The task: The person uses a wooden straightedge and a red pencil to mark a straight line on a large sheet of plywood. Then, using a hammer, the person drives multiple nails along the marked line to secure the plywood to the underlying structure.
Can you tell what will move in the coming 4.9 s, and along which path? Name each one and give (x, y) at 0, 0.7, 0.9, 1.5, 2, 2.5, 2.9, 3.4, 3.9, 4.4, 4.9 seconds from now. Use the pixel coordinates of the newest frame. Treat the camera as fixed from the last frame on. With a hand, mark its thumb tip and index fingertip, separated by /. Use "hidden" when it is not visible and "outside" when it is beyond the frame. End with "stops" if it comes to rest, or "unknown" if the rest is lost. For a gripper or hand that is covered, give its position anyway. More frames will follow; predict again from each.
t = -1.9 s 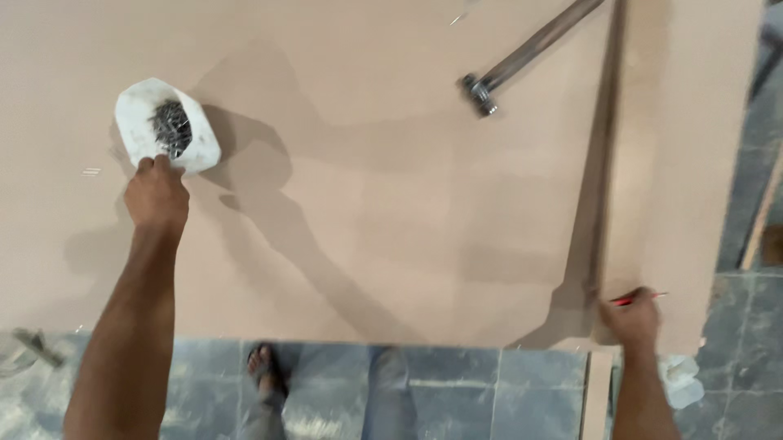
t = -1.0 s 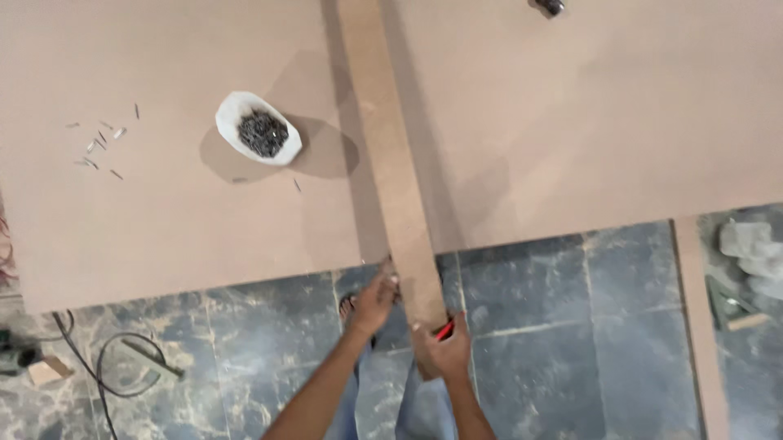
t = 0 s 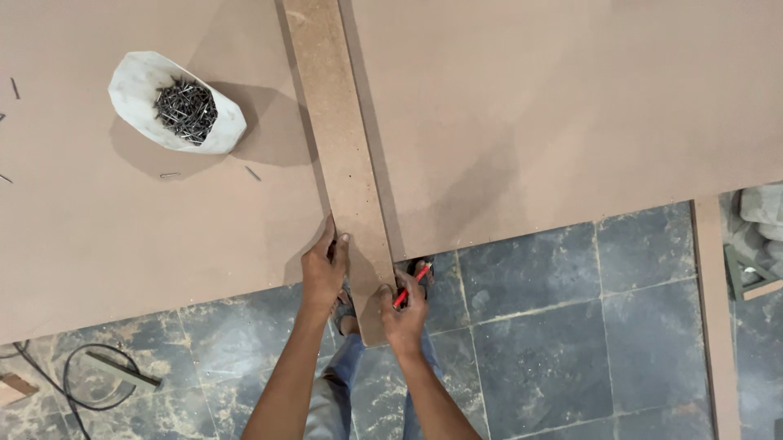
long wooden straightedge: (344, 153) (361, 193) (359, 201) (366, 206) (363, 198) (348, 162) (365, 163) (345, 123) (317, 0) outside outside
red pencil: (411, 286) (418, 265) (417, 265) (420, 260) (418, 256) (417, 285) (412, 290) (443, 288) outside outside outside
left hand: (346, 237)/(334, 215) (346, 242)/(337, 214) (350, 245)/(338, 213) (355, 239)/(341, 209) (354, 233)/(339, 202) (363, 94)/(323, 54) (367, 50)/(322, 3) outside outside outside outside
right hand: (386, 288)/(396, 271) (392, 269)/(402, 250) (393, 268)/(403, 250) (394, 265)/(402, 244) (391, 258)/(400, 238) (394, 293)/(400, 275) (390, 290)/(400, 273) (426, 269)/(430, 246) outside outside outside

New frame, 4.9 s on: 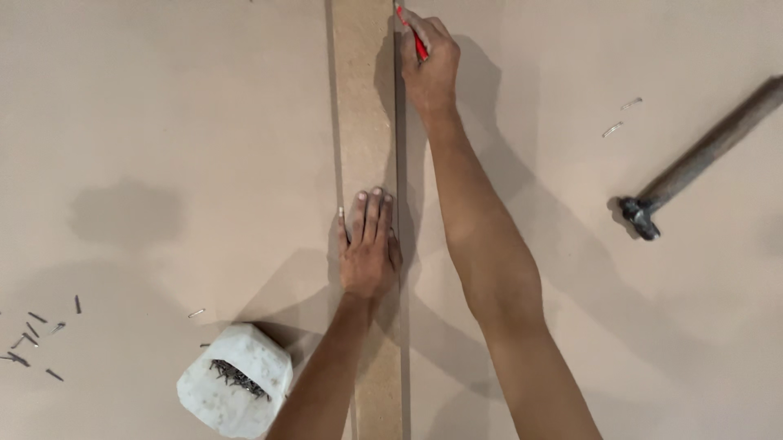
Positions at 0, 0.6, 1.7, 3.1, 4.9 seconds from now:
long wooden straightedge: (368, 177) (370, 296) (365, 302) (381, 410) outside
red pencil: (412, 34) (414, 373) (416, 356) (447, 335) outside
left hand: (389, 237)/(385, 197) (390, 273)/(393, 229) (385, 281)/(385, 240) (394, 391)/(400, 356) (423, 362)/(409, 333)
right hand: (410, 35)/(405, 14) (415, 373)/(406, 349) (414, 347)/(405, 334) (431, 330)/(437, 324) outside

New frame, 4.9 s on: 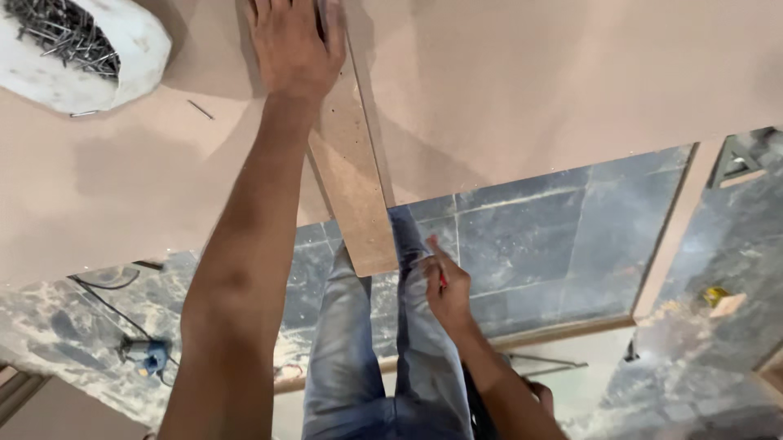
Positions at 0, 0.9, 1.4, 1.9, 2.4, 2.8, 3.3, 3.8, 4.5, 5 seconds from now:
long wooden straightedge: (340, 134) (384, 25) (395, 49) (414, 94) (417, 120) (418, 122) (417, 116) (413, 112) (389, 26) (390, 20)
red pencil: (438, 264) (468, 227) (466, 224) (472, 202) (484, 192) (484, 189) (483, 189) (478, 186) (459, 206) (458, 203)
left hand: (335, 10)/outside (392, 131)/(370, 87) (384, 120)/(369, 78) (397, 163)/(379, 119) (398, 162)/(385, 119) (399, 159)/(385, 117) (403, 158)/(387, 118) (396, 155)/(382, 114) outside outside
right hand: (429, 263)/(424, 242) (443, 237)/(451, 216) (439, 232)/(451, 207) (444, 215)/(454, 192) (451, 205)/(465, 179) (452, 203)/(465, 176) (452, 201)/(464, 173) (449, 198)/(462, 173) (431, 223)/(444, 200) (428, 220)/(440, 199)

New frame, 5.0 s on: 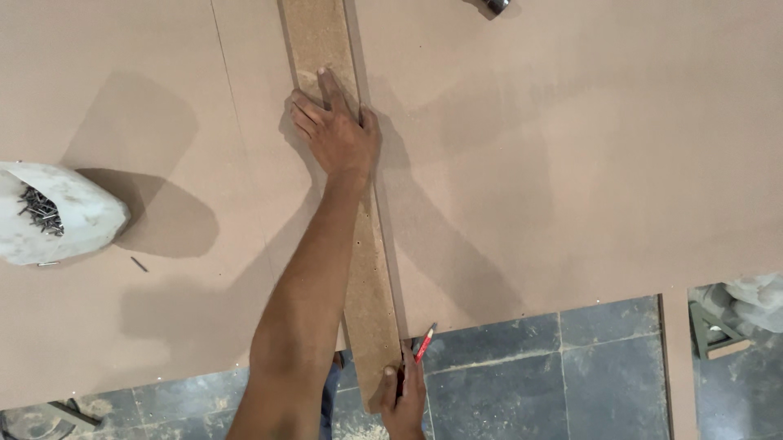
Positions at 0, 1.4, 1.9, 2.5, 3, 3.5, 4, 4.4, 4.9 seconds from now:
long wooden straightedge: (356, 196) (323, 130) outside outside (299, 97) (320, 194) outside outside (261, 55)
red pencil: (421, 351) (389, 75) outside outside (380, 225) (377, 327) outside outside (305, 27)
left hand: (365, 110)/(319, 69) (335, 62)/(328, 19) (317, 45)/(309, 3) (306, 49)/(299, 7) unknown
right hand: (391, 366)/(404, 345) (390, 78)/(385, 65) outside outside (380, 226)/(370, 199) (380, 329)/(375, 302) outside outside (308, 31)/(291, 4)

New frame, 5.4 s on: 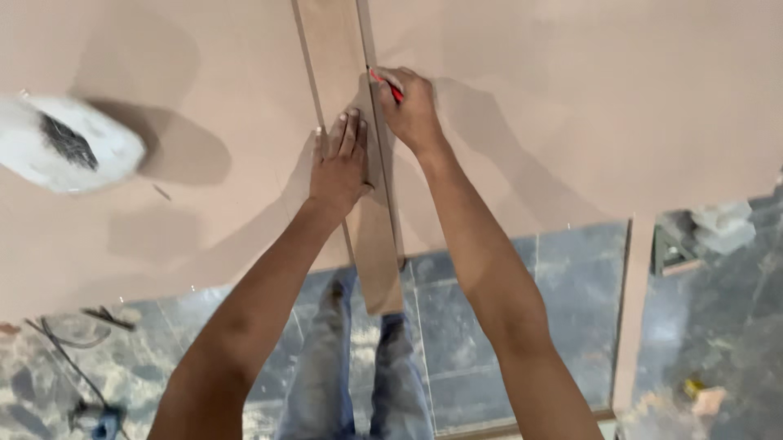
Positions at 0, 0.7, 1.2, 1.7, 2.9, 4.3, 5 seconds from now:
long wooden straightedge: (350, 134) (368, 145) (425, 123) (581, 134) (507, 137) (549, 90) (553, 160)
red pencil: (387, 84) (451, 225) (487, 303) (600, 309) (573, 290) (581, 248) (600, 250)
wooden-handled hammer: outside outside outside outside (256, 58) (304, 104) (304, 104)
left hand: (365, 163)/(363, 108) (398, 162)/(385, 119) (433, 215)/(426, 220) (554, 230)/(547, 231) (302, 147)/(297, 130) (535, 210)/(528, 183) (541, 213)/(532, 180)
right hand: (387, 80)/(378, 65) (428, 269)/(434, 254) (468, 294)/(472, 300) (583, 292)/(584, 297) (545, 279)/(562, 271) (568, 246)/(571, 235) (584, 249)/(587, 235)

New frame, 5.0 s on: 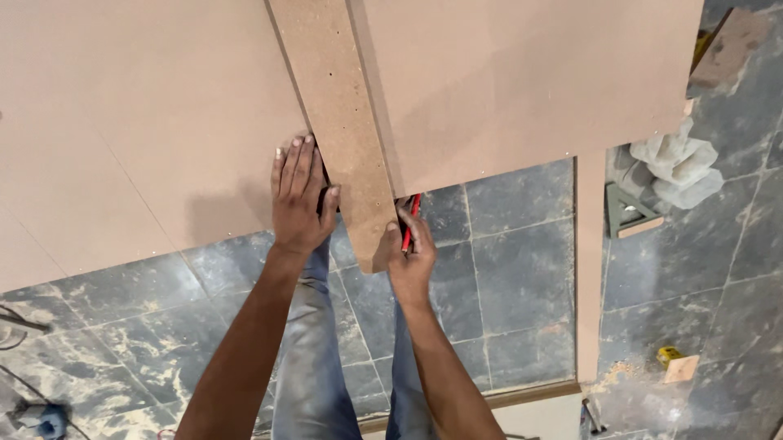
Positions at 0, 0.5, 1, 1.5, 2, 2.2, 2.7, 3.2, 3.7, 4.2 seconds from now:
long wooden straightedge: (341, 125) (343, 136) (343, 135) (329, 48) (349, 19) (347, 39) outside outside outside outside
red pencil: (411, 224) (410, 221) (408, 218) (416, 212) (443, 228) (489, 244) outside outside outside outside
left hand: (335, 185)/(318, 148) (334, 189)/(319, 151) (333, 184)/(318, 147) (346, 6)/outside outside outside outside outside outside outside
right hand: (392, 223)/(399, 207) (392, 223)/(400, 203) (391, 220)/(399, 199) (401, 217)/(407, 196) (421, 230)/(435, 215) (486, 240)/(491, 226) outside outside outside outside

